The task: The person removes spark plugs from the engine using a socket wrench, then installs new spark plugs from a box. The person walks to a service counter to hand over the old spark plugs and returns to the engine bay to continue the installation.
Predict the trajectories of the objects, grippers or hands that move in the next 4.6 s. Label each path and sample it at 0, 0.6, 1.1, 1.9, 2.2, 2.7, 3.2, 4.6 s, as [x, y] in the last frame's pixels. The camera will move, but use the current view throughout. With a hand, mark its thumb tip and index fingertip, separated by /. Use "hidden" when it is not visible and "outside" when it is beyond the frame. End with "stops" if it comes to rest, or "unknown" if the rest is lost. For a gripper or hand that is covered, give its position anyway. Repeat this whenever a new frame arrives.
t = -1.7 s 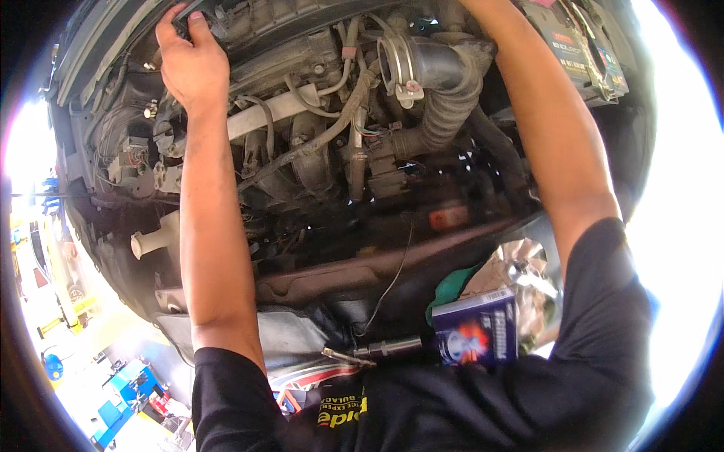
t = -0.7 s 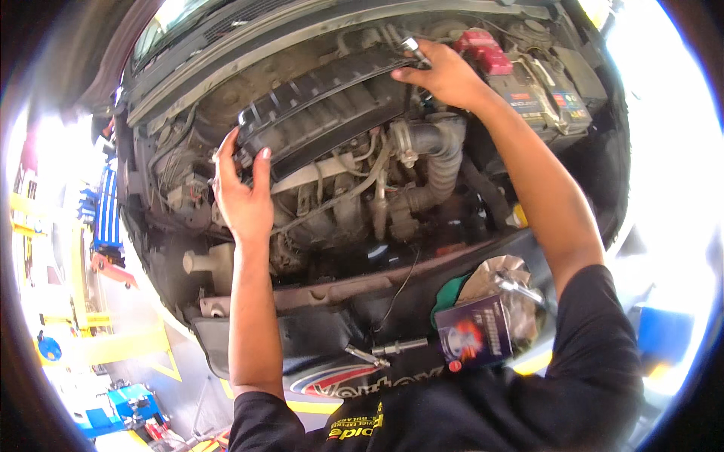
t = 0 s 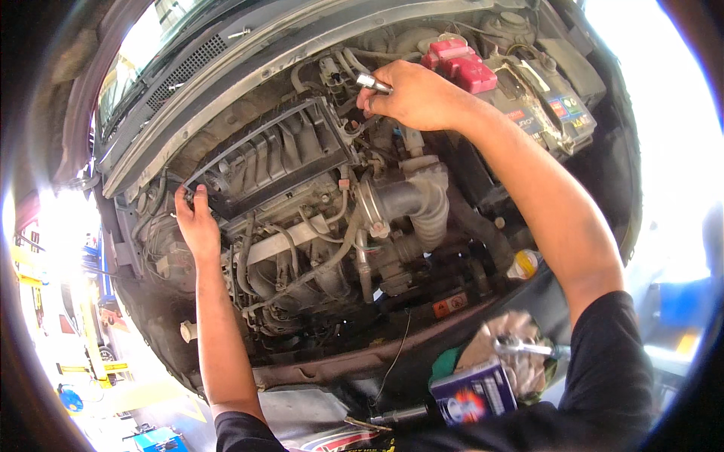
black plastic air filter housing: [271, 158] [270, 154] [298, 127] [315, 116] [322, 101] [308, 116] [354, 205] [343, 342]
long chrome extension bar: [379, 85] [375, 96] [427, 43] [431, 26] [433, 28] [405, 29] [385, 54] [538, 412]
left hand: [198, 186]/[186, 185] [201, 176]/[188, 178] [207, 160]/[183, 134] [219, 164]/[213, 102] [224, 156]/[199, 85] [230, 184]/[195, 145] [370, 367]/[366, 325] [308, 436]/[298, 419]
right hand: [373, 103]/[373, 100] [372, 112]/[382, 103] [409, 60]/[423, 42] [411, 41]/[424, 19] [416, 42]/[425, 16] [405, 41]/[404, 22] [395, 67]/[375, 51] [542, 420]/[539, 401]

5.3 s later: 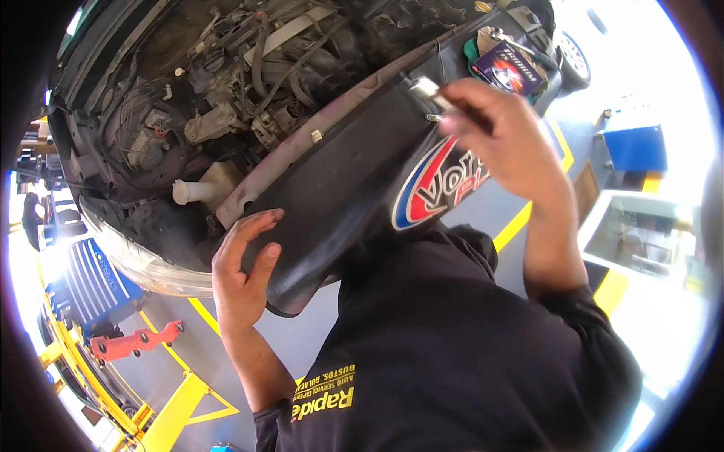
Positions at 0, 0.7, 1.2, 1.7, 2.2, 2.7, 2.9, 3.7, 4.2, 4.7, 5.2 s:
long chrome extension bar: [447, 106] [398, 161] [397, 163] [405, 213] [334, 174] [410, 134] [417, 139] [454, 190] [468, 119] [460, 100] [454, 100]
chrome spark plug socket: [470, 101] [470, 101] [470, 101] [470, 101] [469, 107] [462, 112] [470, 126] [512, 176] [528, 142] [517, 132] [516, 134]
short chrome extension with small socket: [434, 118] [434, 118] [434, 118] [434, 118] [434, 118] [434, 118] [434, 118] [434, 118] [445, 132] [405, 165] [465, 186]
left hand: [282, 245]/[273, 217] [335, 212]/[329, 182] [370, 190]/[361, 162] [385, 232]/[367, 226] [320, 191]/[300, 193] [413, 140]/[397, 132] [420, 148]/[409, 136] [456, 184]/[451, 173] [438, 142]/[437, 126] [402, 157]/[410, 158] [459, 202]/[449, 186]
right hand: [447, 124]/[445, 102] [457, 153]/[452, 137] [480, 135]/[474, 118] [433, 209]/[431, 193] [487, 120]/[478, 104] [478, 124]/[475, 105] [485, 138]/[472, 117] [502, 192]/[500, 167] [520, 145]/[523, 131] [517, 140]/[509, 119] [488, 183]/[481, 170]

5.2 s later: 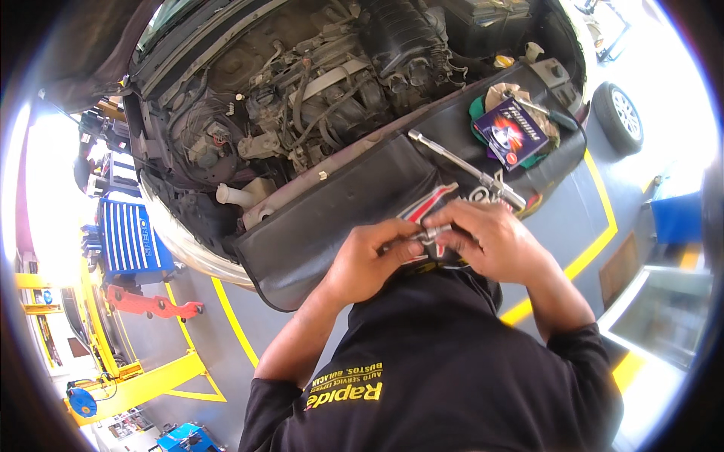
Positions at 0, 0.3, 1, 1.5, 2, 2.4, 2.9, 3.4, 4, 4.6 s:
short chrome extension with small socket: [424, 235] [411, 233] [350, 226] [351, 199] [353, 171] [361, 198] [380, 216] [510, 131] [488, 133] [482, 128]
left hand: [418, 249]/[417, 234] [409, 248]/[404, 229] [364, 245]/[359, 227] [347, 209]/[344, 221] [339, 161]/[340, 178] [349, 188]/[346, 204] [387, 198]/[394, 194] [356, 149]/[363, 143] [382, 175]/[397, 164] [382, 175]/[396, 168]
right hand: [442, 236]/[437, 222] [421, 243]/[420, 221] [352, 213]/[364, 204] [347, 214]/[358, 205] [364, 150]/[362, 168] [370, 203]/[382, 199] [380, 193]/[400, 209] [533, 104]/[527, 134] [512, 104]/[513, 140] [495, 113]/[508, 139]

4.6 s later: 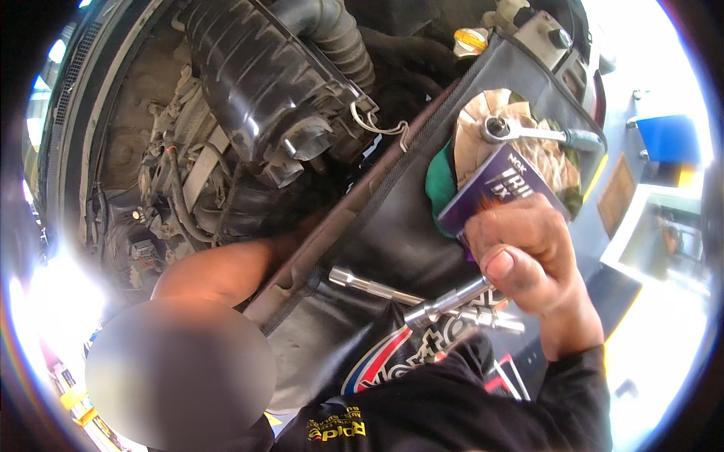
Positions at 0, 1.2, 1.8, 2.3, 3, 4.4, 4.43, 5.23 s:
short chrome extension with small socket: [450, 301] [414, 291] [416, 332] stops
ratchet wrench with teal handle: [541, 133] [541, 133] [531, 124] [511, 255] [462, 327] stops
purple NGK Iridium spark plug carton: [498, 194] [498, 194] [498, 194] [498, 194] [498, 206] [360, 342] [358, 343] [342, 334]
left hand: [329, 231]/[344, 214] [501, 103]/[510, 92] [269, 373]/[266, 342] [401, 321]/[415, 297] [366, 322]/[376, 309] [339, 382]/[329, 331] [336, 380]/[328, 329] [297, 369]/[292, 281]
right hand: [479, 260]/[502, 272] [428, 273]/[432, 255] [557, 133]/[553, 115] [547, 261]/[544, 234] [497, 270]/[539, 215] [438, 377]/[429, 342] [438, 375]/[429, 341] [450, 378]/[457, 363]

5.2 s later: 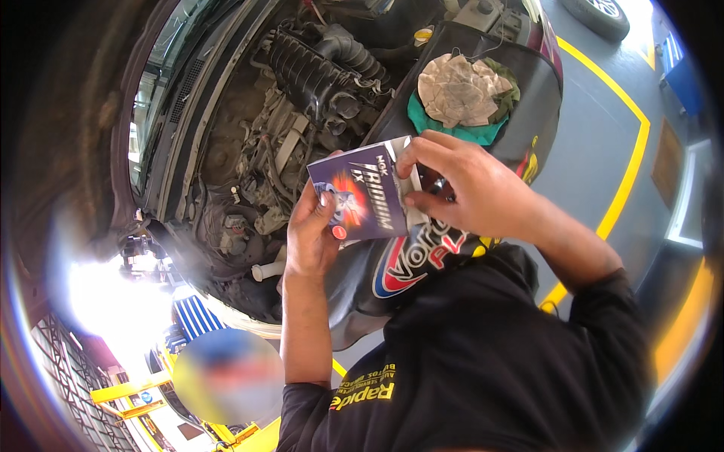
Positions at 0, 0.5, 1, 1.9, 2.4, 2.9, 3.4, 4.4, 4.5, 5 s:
purple NGK Iridium spark plug carton: [360, 192] [372, 162] [369, 172] [376, 206] [328, 228] [389, 125] [396, 141] [423, 131] [422, 131] [416, 131]
small single spark plug box: hidden hidden hidden hidden [381, 158] [530, 83] [514, 83] [488, 74] [487, 77] [500, 68]
left hand: [326, 190]/[334, 163] [329, 170]/[354, 149] [340, 181]/[351, 155] [355, 225]/[358, 198] [322, 239]/[325, 212] [362, 136]/[367, 109] [358, 146]/[365, 108] [404, 145]/[391, 123] [404, 143]/[390, 123] [418, 132]/[401, 112]
right hand: [418, 198]/[411, 174] [434, 165]/[423, 145] [432, 170]/[437, 161] [428, 193]/[426, 175] [381, 128]/[380, 112] [565, 67]/[553, 62] [548, 67]/[536, 59] [508, 60]/[506, 60] [506, 59]/[509, 62] [521, 47]/[522, 45]

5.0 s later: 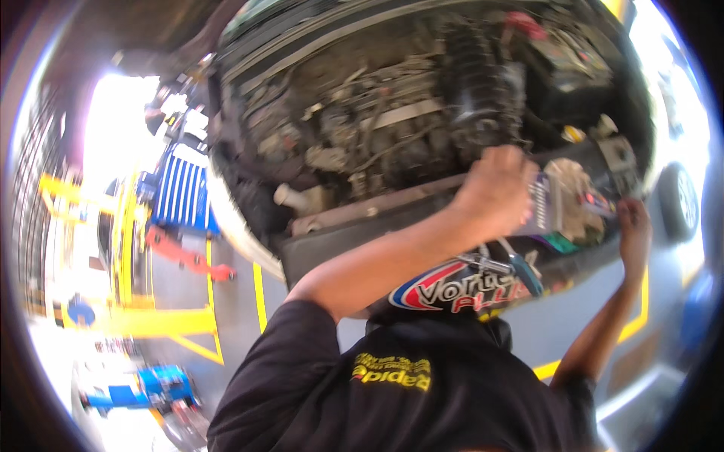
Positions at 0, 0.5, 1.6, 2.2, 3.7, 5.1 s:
purple NGK Iridium spark plug carton: [532, 206] hidden [514, 202] [514, 202] hidden hidden
small single spark plug box: [600, 205] hidden [647, 198] [595, 192] [237, 437] outside
left hand: [525, 204]/[526, 179] [582, 339]/[599, 327] [284, 246]/[287, 237] [356, 394]/[368, 379] outside outside
right hand: [625, 205]/[625, 203] [638, 196]/[638, 189] [640, 195]/[645, 197] [602, 201]/[602, 178] [238, 436]/[234, 434] outside

